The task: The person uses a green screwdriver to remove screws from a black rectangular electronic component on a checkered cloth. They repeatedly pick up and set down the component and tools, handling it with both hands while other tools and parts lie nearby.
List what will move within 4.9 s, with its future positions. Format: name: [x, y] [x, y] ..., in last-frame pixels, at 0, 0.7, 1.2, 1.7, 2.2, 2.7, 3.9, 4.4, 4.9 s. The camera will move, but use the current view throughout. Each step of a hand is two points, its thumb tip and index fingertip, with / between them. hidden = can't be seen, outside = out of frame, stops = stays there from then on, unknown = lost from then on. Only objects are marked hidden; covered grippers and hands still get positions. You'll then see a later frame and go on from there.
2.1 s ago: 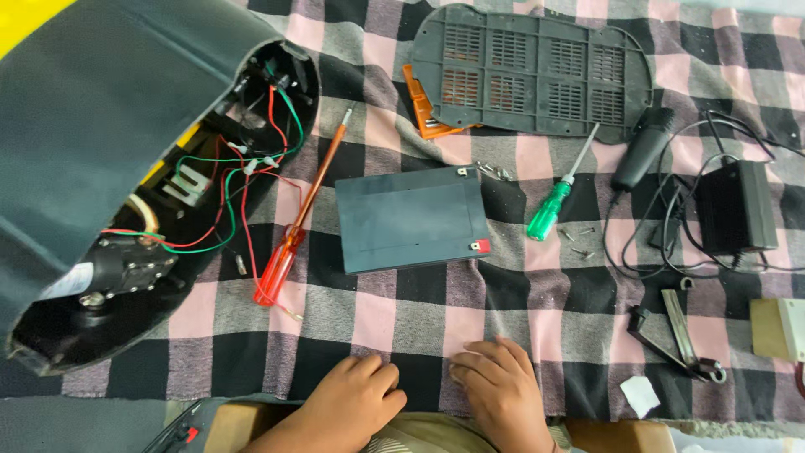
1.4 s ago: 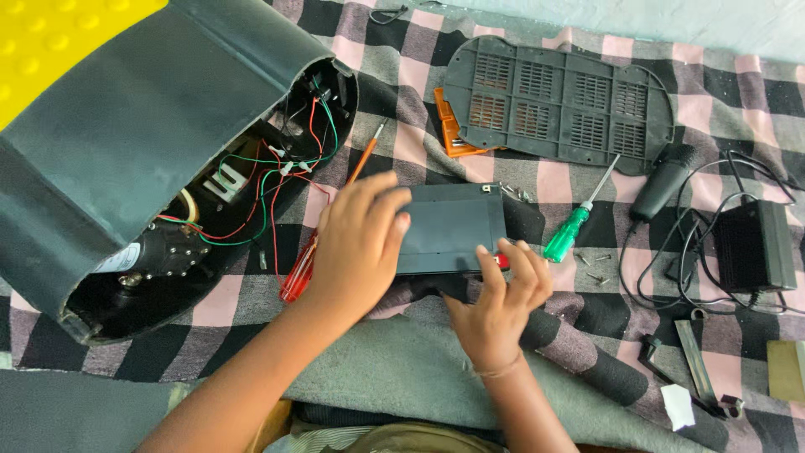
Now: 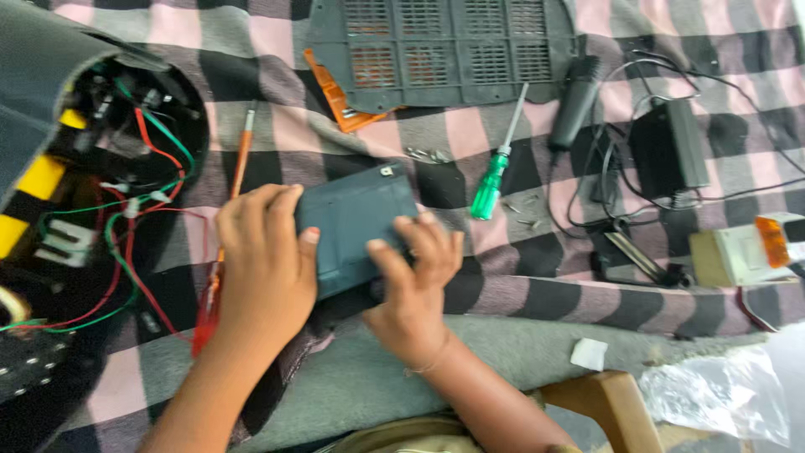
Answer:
black rectangular battery: [352, 230] [337, 224] [347, 228] [350, 233] [361, 233] [361, 235] [359, 240] stops
small white paper scrap: [587, 354] [585, 338] [571, 333] outside outside [746, 165] stops
pink and black checkered cloth: [421, 226] [421, 226] [421, 226] [421, 226] [452, 256] [434, 229] [434, 229] [453, 264] [450, 261]
left hand: [314, 237]/[296, 188] [319, 234]/[308, 187] [322, 240]/[310, 197] [321, 253]/[308, 209] [314, 261]/[290, 212] [307, 267]/[287, 215] [309, 275]/[293, 222] stops
right hand: [365, 283]/[377, 242] [562, 348]/[593, 353] [568, 343]/[594, 342] [665, 271]/[715, 266] [385, 331]/[361, 321] [367, 302]/[365, 275] [391, 366]/[399, 351] [379, 346]/[395, 307] [380, 337]/[411, 300]

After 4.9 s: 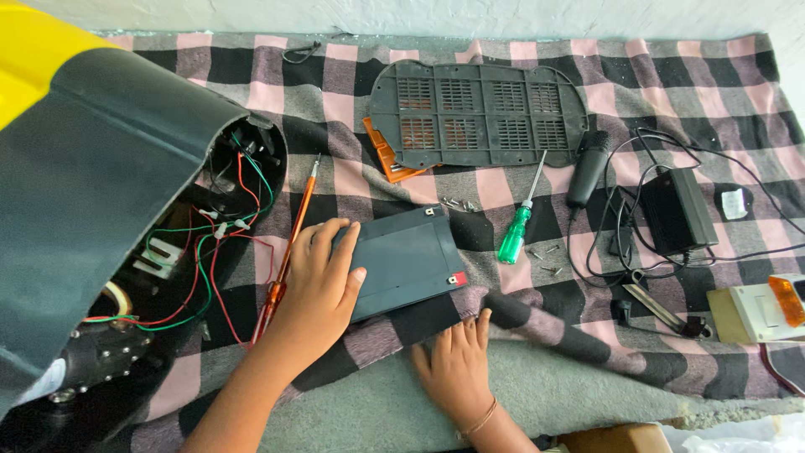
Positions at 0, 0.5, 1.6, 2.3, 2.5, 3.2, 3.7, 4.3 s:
green-handled screwdriver: [521, 218] [521, 218] [521, 218] [521, 218] [521, 218] [521, 218] [521, 218] [476, 277]
pink and black checkered cloth: [481, 271] [481, 266] [467, 275] [447, 272] [454, 300] [466, 265] [476, 274] [476, 274]
left hand: [363, 270]/[357, 227] [365, 269]/[358, 224] [364, 267]/[357, 221] [363, 267]/[356, 222] [364, 269]/[355, 222] [359, 269]/[354, 224] [359, 268]/[353, 223] [373, 288]/[369, 251]
right hand: [412, 347]/[441, 313] [441, 339]/[459, 317] [457, 327]/[465, 307] [466, 271]/[468, 226] [467, 299]/[467, 245] [465, 274]/[454, 231] [515, 266]/[516, 260] [513, 323]/[496, 297]

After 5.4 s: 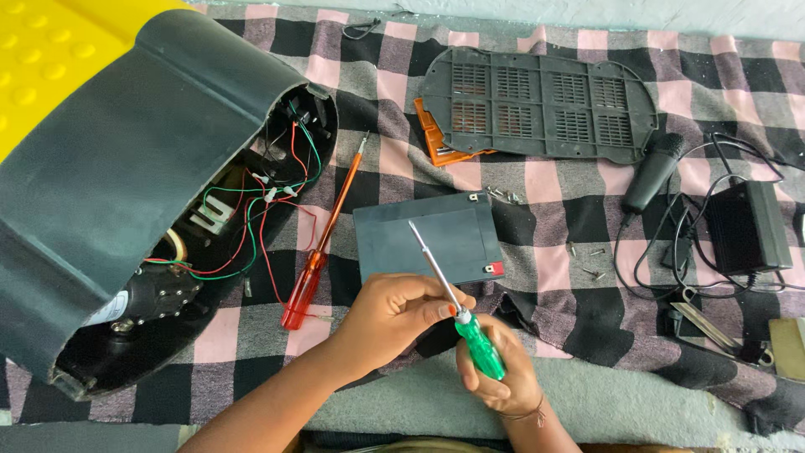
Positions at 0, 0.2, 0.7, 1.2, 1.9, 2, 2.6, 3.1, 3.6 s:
right hand: [501, 326]/[461, 323] [498, 330]/[458, 327] [490, 339]/[455, 323] [496, 340]/[452, 336] [493, 339]/[450, 333] [491, 340]/[450, 333] [490, 346]/[451, 330] [490, 341]/[450, 327] [483, 355]/[446, 336]

